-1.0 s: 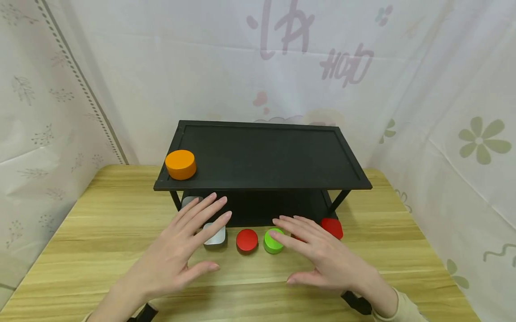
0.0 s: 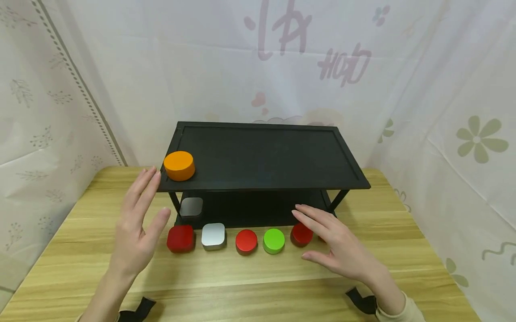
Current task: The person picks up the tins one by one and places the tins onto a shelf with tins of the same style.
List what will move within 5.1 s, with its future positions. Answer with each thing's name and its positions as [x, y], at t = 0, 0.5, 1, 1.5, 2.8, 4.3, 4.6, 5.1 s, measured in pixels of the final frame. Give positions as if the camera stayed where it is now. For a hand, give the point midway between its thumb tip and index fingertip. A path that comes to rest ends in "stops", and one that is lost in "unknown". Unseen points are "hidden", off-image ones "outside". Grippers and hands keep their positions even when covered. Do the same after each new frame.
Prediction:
left hand: [158, 193] [148, 185] [146, 183] [151, 180] stops
right hand: [291, 237] [301, 225] [303, 217] [301, 216] [295, 223] [292, 233] stops

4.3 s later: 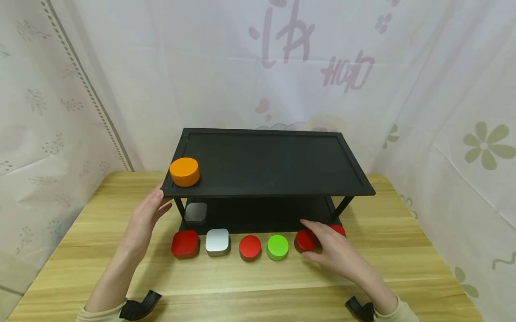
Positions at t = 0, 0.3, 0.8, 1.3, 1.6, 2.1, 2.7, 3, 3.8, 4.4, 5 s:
dark red round tin: [306, 241] [306, 241] [306, 241] [306, 241] [306, 241] [305, 240] [303, 237] [302, 235] [291, 228] [278, 215] [267, 202]
right hand: [296, 239] [297, 240] [298, 241] [298, 242] [297, 242] [296, 241] [295, 238] [293, 236] [282, 229] [268, 216] [257, 203]

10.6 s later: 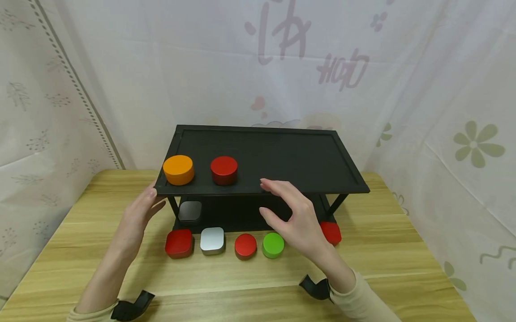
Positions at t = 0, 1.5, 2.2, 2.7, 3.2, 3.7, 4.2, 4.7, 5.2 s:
right hand: [255, 197] [270, 220] [267, 229] [267, 234] [269, 239] [268, 243] stops

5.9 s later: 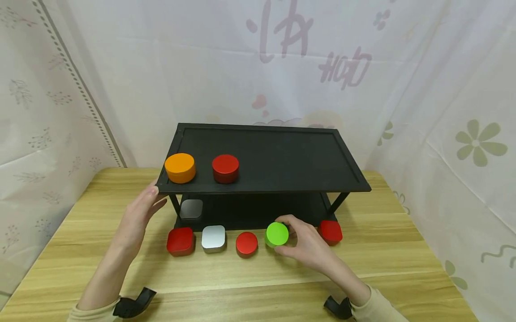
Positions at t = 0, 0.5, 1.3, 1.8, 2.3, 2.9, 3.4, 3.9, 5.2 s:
green round tin: [277, 235] [278, 233] [278, 227] [279, 227] [280, 224] [284, 212] [288, 197] [290, 181] [278, 169]
right hand: [269, 239] [269, 237] [270, 230] [271, 230] [273, 227] [275, 214] [280, 199] [282, 182] [269, 169]

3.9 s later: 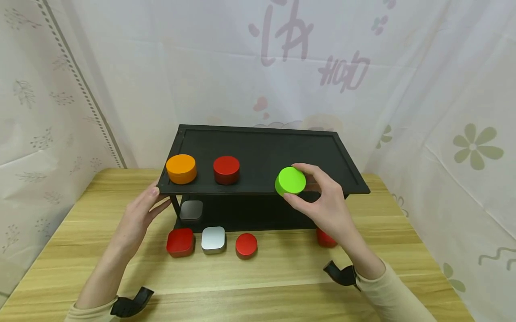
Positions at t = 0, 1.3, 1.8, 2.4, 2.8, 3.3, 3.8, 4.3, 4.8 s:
green round tin: [290, 182] [278, 170] [276, 169] stops
right hand: [282, 183] [269, 170] [267, 169] [266, 170] [266, 170] [266, 170] [266, 169] [269, 167] [277, 174]

